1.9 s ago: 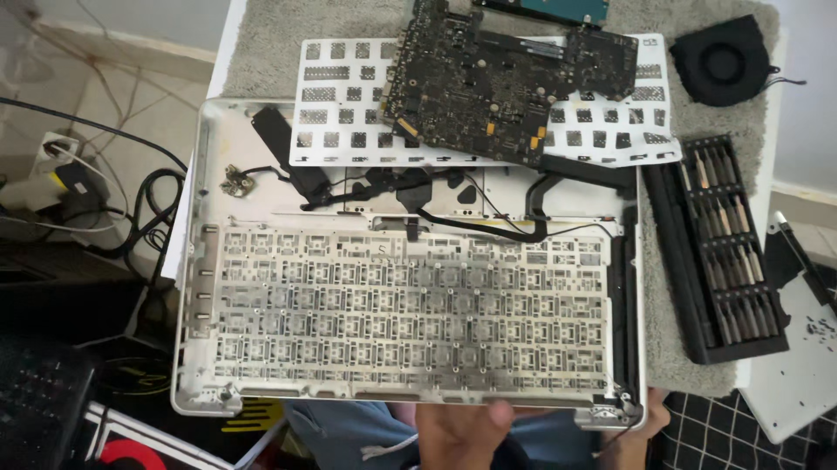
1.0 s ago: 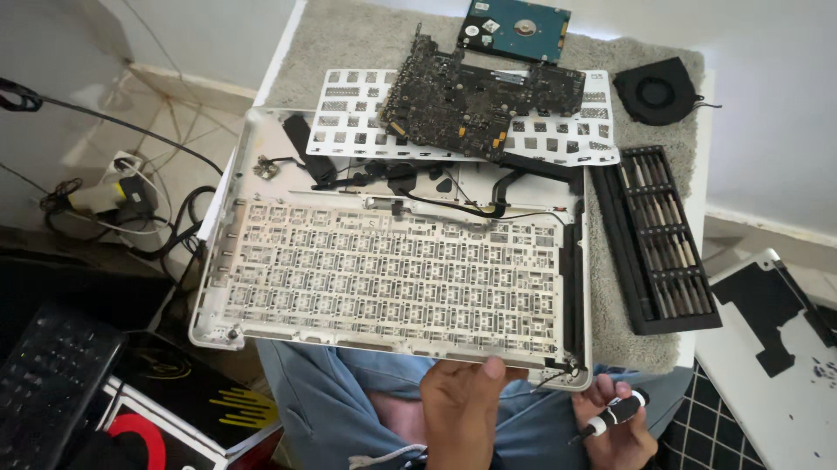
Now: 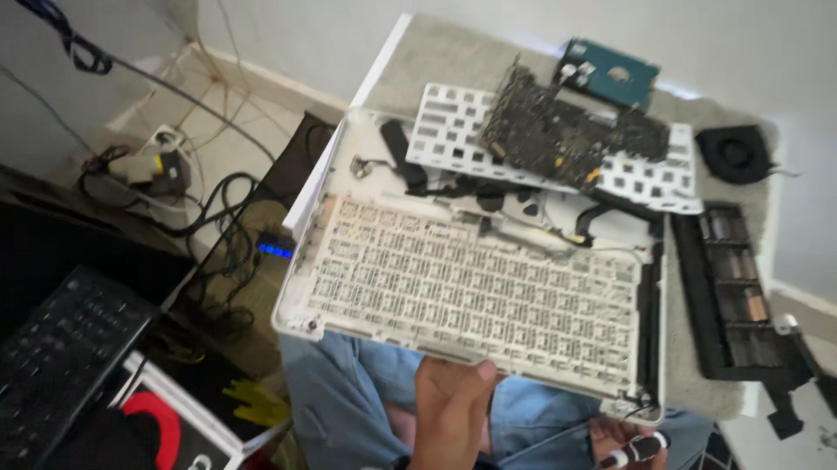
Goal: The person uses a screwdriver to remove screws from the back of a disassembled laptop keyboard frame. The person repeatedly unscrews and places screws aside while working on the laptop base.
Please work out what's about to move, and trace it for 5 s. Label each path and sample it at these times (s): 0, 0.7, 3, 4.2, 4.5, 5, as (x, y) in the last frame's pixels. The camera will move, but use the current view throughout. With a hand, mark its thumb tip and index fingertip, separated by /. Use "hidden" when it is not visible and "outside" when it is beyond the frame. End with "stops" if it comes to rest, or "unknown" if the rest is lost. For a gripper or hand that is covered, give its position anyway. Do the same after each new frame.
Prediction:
black and white screwdriver: (633, 452) (630, 443) hidden (718, 261) (650, 226) (657, 224)
silver laptop keyboard frame: (477, 272) (470, 258) (440, 251) (456, 266) (465, 254) (465, 254)
left hand: (492, 365)/(484, 323) (476, 362)/(454, 340) (448, 363)/(458, 335) (475, 449)/(491, 338) (484, 415)/(493, 339) (486, 386)/(495, 349)
right hand: (664, 446)/(651, 426) (658, 440)/(636, 425) (551, 468)/(571, 456) (677, 291)/(743, 233) (634, 248)/(660, 189) (635, 247)/(659, 194)

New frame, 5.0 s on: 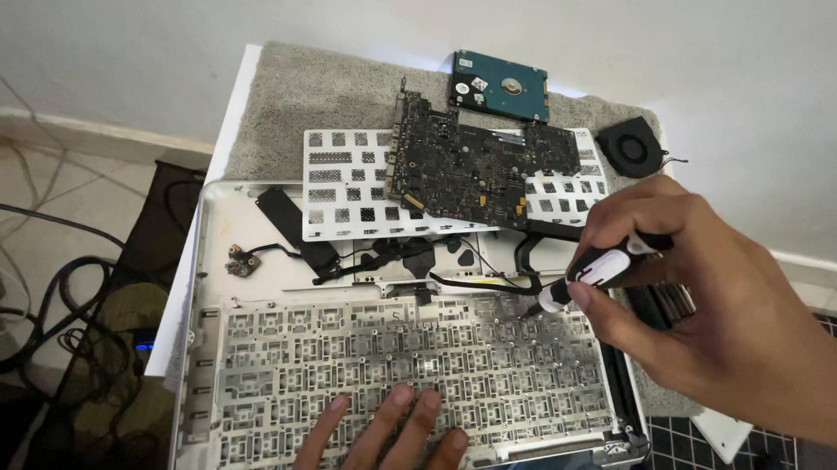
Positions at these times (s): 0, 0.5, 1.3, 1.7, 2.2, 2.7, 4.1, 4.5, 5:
black and white screwdriver: (604, 268) (594, 272) (553, 259) (550, 256) (521, 264) (513, 276) (522, 266) (521, 265) (523, 243)
left hand: (464, 464)/(464, 424) outside/(464, 421) outside/(466, 420) outside/(467, 424) outside/(464, 424) outside/(464, 440) outside/(422, 420) outside/(423, 419) (405, 466)/(420, 418)
right hand: (587, 294)/(598, 235) (580, 295)/(617, 232) (544, 284)/(569, 220) (538, 284)/(558, 224) (486, 285)/(569, 276) (544, 247)/(513, 261) (466, 266)/(554, 252) (507, 274)/(554, 270) (479, 276)/(506, 216)

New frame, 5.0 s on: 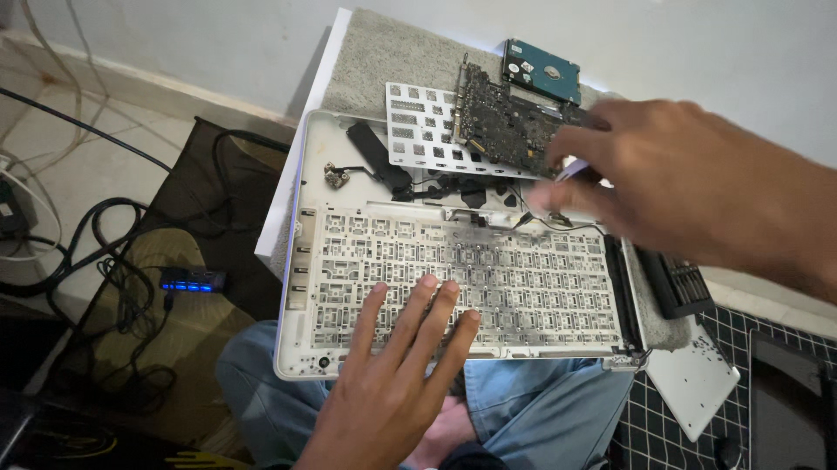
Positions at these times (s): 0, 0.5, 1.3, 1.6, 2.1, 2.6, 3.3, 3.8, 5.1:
black and white screwdriver: (570, 180) (568, 179) (564, 189) (560, 185) (552, 181) (590, 108) (215, 119) outside (402, 357)
left hand: (456, 358)/(473, 317) (456, 358)/(474, 317) (560, 250)/(548, 184) (581, 220)/(568, 211) (567, 225)/(549, 203) (625, 185)/(593, 151) (371, 210)/(334, 143) outside (436, 414)/(384, 351)
right hand: (536, 200)/(553, 165) (555, 216)/(541, 177) (623, 192)/(538, 186) (588, 197)/(561, 183) (598, 197)/(559, 192) (671, 134)/(626, 125) (445, 213)/(432, 208) (343, 179)/(341, 185) unknown

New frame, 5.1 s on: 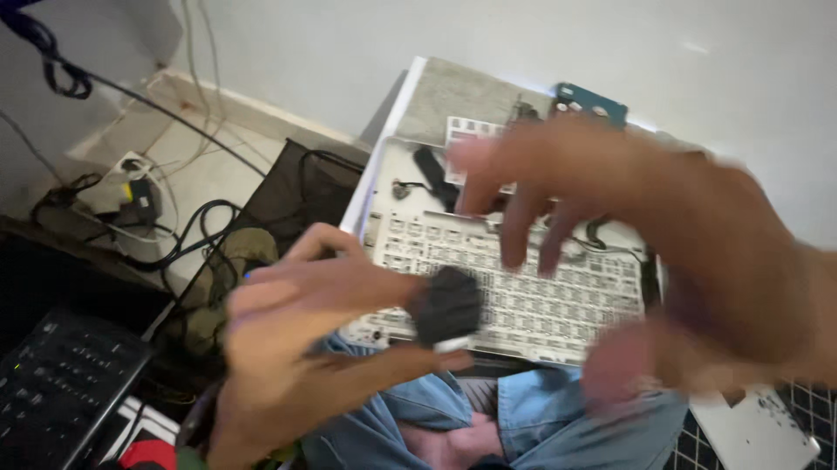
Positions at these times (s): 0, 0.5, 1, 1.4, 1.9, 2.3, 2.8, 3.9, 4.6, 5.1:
black and white screwdriver: (442, 308) (749, 246) (666, 234) (653, 224) (642, 228) (631, 236) (630, 236) (633, 231) (601, 226) (616, 226)
left hand: (463, 357)/(431, 298) (617, 347)/(597, 278) (607, 355)/(574, 268) (607, 355)/(574, 268) (609, 351)/(573, 270) (605, 352)/(574, 269) (608, 351)/(573, 259) (607, 354)/(570, 261) (604, 353)/(568, 262) (603, 353)/(573, 258)

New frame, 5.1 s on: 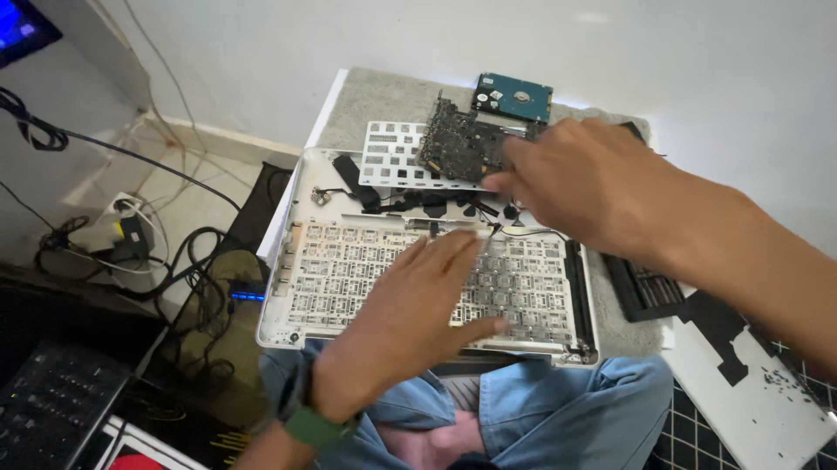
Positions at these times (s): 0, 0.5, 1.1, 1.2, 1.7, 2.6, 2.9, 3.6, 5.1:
black and white screwdriver: (513, 198) (506, 194) (504, 179) (509, 176) (511, 179) (416, 152) (365, 160) (32, 246) (582, 186)
left hand: (509, 325)/(481, 235) (516, 233)/(529, 217) (520, 220)/(493, 206) (523, 225)/(498, 207) (527, 222)/(493, 213) (471, 206)/(461, 174) (422, 212)/(412, 185) (147, 246)/(117, 218) (517, 349)/(502, 249)
right hand: (488, 187)/(512, 177) (505, 193)/(495, 181) (529, 206)/(494, 166) (519, 195)/(500, 165) (521, 205)/(500, 184) (510, 247)/(494, 211) (439, 243)/(437, 233) (314, 187)/(312, 196) (566, 204)/(566, 160)

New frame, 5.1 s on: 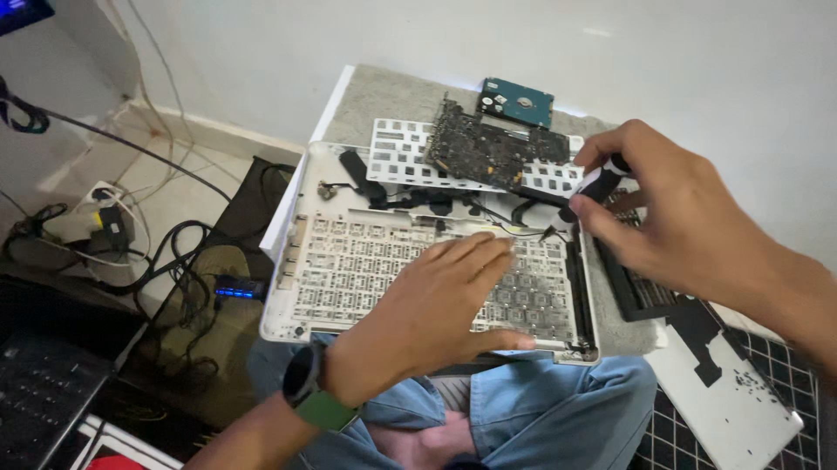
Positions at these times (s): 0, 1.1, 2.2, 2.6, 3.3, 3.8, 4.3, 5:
black and white screwdriver: (595, 189) (557, 194) (538, 203) (542, 183) (539, 189) (538, 172) (442, 147) (66, 176)
left hand: (530, 345)/(512, 249) (532, 335)/(509, 240) (537, 267)/(518, 216) (542, 224)/(531, 208) (543, 224)/(542, 203) (539, 221)/(527, 206) (487, 206)/(472, 184) (179, 204)/(174, 183)
right hand: (579, 206)/(580, 164) (544, 208)/(549, 177) (548, 210)/(530, 207) (529, 208)/(550, 186) (573, 195)/(543, 193) (601, 187)/(528, 140) (486, 247)/(481, 232) (339, 175)/(337, 188)

